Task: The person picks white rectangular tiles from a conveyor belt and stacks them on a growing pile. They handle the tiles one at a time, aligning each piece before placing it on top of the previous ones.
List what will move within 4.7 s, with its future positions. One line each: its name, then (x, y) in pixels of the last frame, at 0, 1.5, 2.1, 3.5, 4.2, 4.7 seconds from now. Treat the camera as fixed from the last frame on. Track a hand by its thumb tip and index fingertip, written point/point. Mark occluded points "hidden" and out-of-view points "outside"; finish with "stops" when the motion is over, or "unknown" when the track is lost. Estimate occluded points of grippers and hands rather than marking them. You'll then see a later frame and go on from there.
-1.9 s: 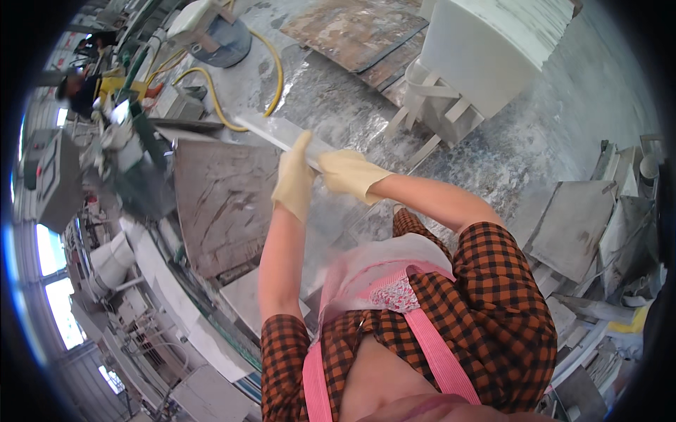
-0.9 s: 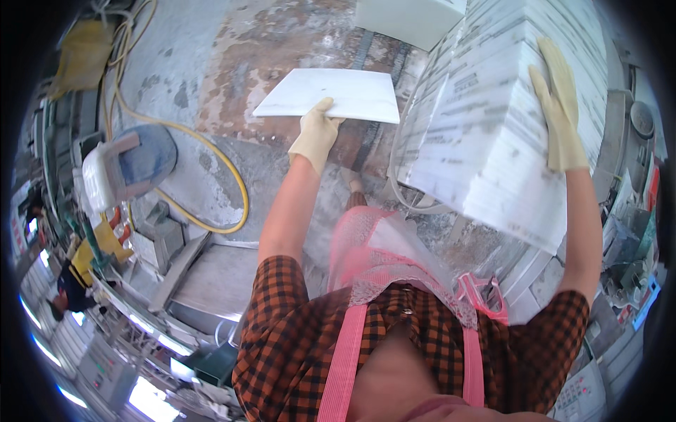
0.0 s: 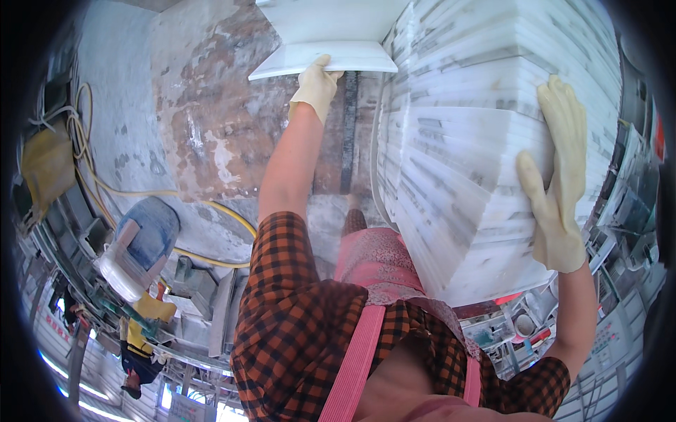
white marble tile: (322, 58) (329, 22) (325, 21) (314, 32) stops
left hand: (326, 57)/(322, 54) (280, 32)/(274, 24) (279, 40)/(277, 35) (340, 100)/(336, 97) (297, 185)/(296, 184) (284, 279)/(282, 270)
right hand: (530, 155)/(542, 92) (528, 177)/(552, 116) (525, 193)/(556, 128) (535, 175)/(554, 113) (525, 151)/(547, 101) (514, 124)/(536, 85)

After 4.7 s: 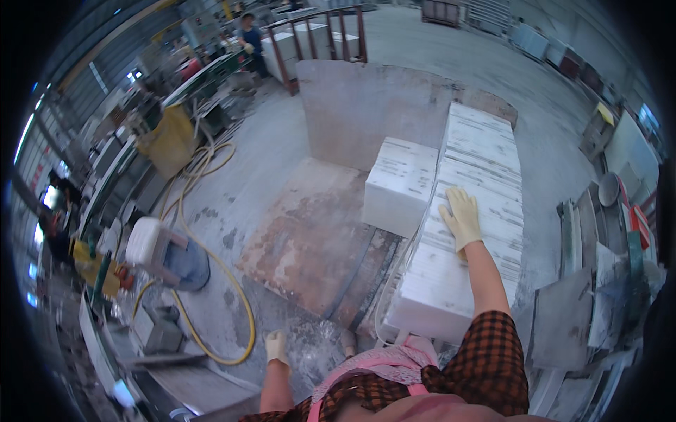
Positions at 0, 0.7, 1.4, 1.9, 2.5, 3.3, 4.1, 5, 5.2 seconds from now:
left hand: (281, 333)/(282, 330) outside unknown
right hand: (444, 208)/(449, 192) (336, 372)/(328, 365) (402, 420)/(400, 410) outside (457, 389)/(458, 379) (460, 400)/(459, 389) (456, 402)/(454, 392) stops

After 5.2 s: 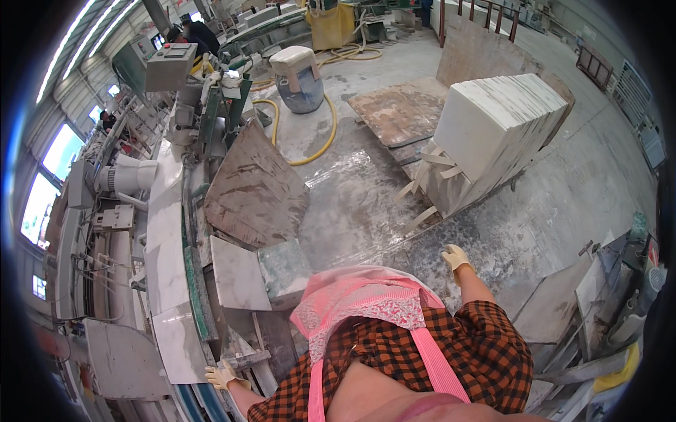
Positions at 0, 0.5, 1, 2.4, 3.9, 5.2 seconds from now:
white marble tile: (181, 343) (181, 343) (181, 343) (180, 358) (311, 125) (462, 126)
left hand: (223, 360)/(205, 368) (223, 359)/(205, 368) (228, 357)/(209, 365) (171, 387)/(178, 386) (312, 110)/(307, 112) (459, 109)/(458, 110)
right hand: (442, 253)/(444, 246) (443, 253)/(445, 245) (454, 242)/(454, 236) (384, 259)/(389, 248) (469, 70)/(470, 65) (498, 87)/(501, 84)

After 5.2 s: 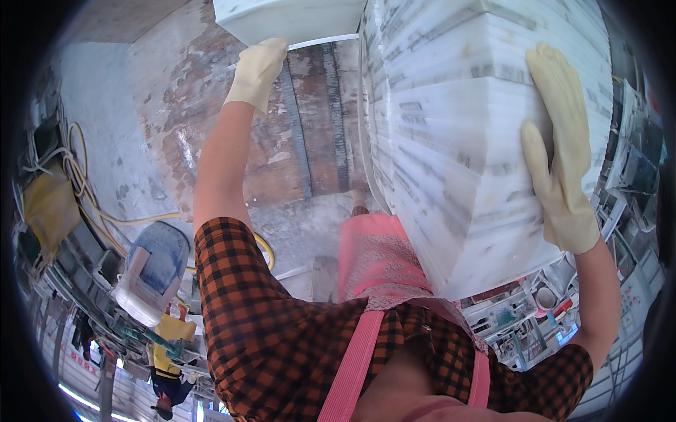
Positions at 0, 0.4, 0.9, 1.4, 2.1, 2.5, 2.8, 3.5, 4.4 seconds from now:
white marble tile: (304, 43) (297, 34) (287, 30) (284, 33) (293, 22) stops
white marble tile: (431, 377) (431, 377) (431, 377) (431, 377) (431, 377) (431, 377) (431, 377) (431, 377) (434, 359)
left hand: (280, 51)/(277, 50) (283, 28)/(281, 28) (222, 64)/(202, 55) (245, 61)/(241, 51) (284, 96)/(274, 95) (302, 204)/(298, 206) (265, 257)/(262, 253) (418, 340)/(419, 336) (444, 355)/(446, 352)
right hand: (537, 128)/(534, 69) (537, 126)/(534, 67) (540, 134)/(540, 73) (533, 148)/(548, 83) (532, 128)/(537, 72) (525, 117)/(528, 62) (522, 127)/(532, 71) (291, 302)/(256, 294) (441, 268)/(429, 260)

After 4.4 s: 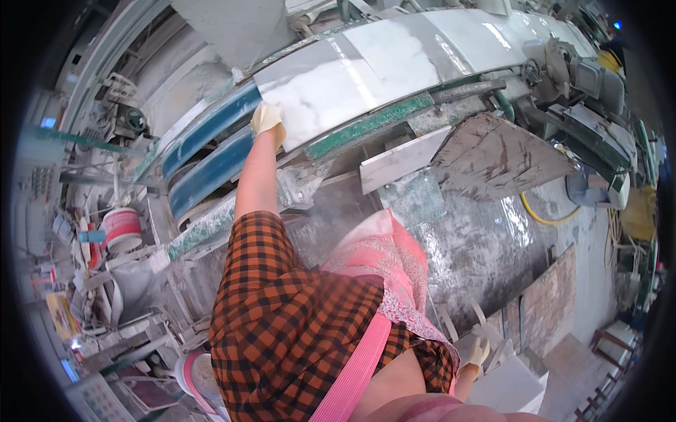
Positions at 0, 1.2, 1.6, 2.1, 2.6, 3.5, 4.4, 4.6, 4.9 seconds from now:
white marble tile: (312, 93) (313, 60) (320, 59) (558, 223) (567, 323) (526, 363) (523, 363) (527, 365) (532, 369)
left hand: (282, 102)/(273, 106) (276, 48)/(278, 43) (306, 26)/(310, 24) (578, 226)/(581, 210) (577, 320)/(579, 315) (537, 367)/(536, 367) (547, 344)/(550, 343) (538, 343)/(539, 346) (539, 342)/(537, 345)
right hand: (477, 338)/(485, 336) (469, 312)/(474, 310) (499, 310)/(503, 308) (548, 393)/(553, 389) (536, 420)/(538, 421) (534, 418)/(534, 420) (529, 420)/(528, 421) (527, 420)/outside (526, 421)/outside

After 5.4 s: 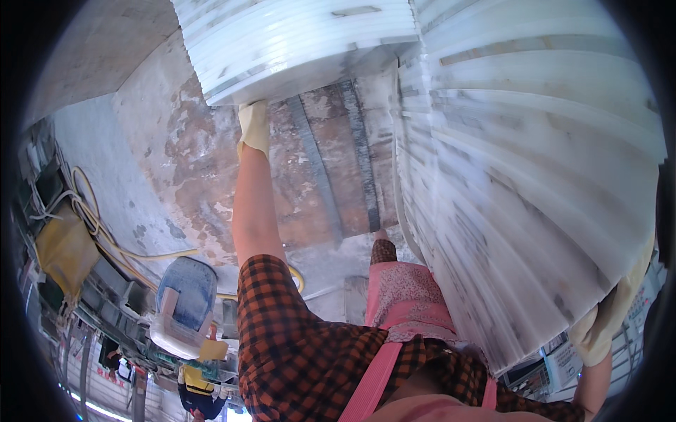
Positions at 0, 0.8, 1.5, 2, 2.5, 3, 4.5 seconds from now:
white marble tile: (312, 76) (338, 299) hidden hidden hidden hidden hidden
white marble tile: (452, 400) (452, 400) (452, 400) (452, 400) (453, 387) (452, 385) (434, 411)
left hand: (263, 100)/(258, 89) (315, 293)/(313, 291) (445, 347)/(446, 342) (461, 370)/(460, 366) (453, 366)/(453, 365) (454, 364)/(453, 361) (433, 404)/(429, 406)
right hand: (594, 297)/(619, 246) (595, 276)/(627, 252) (396, 370)/(380, 377) (424, 278)/(416, 269) (472, 302)/(465, 295) (489, 281)/(481, 275) (423, 379)/(424, 370)

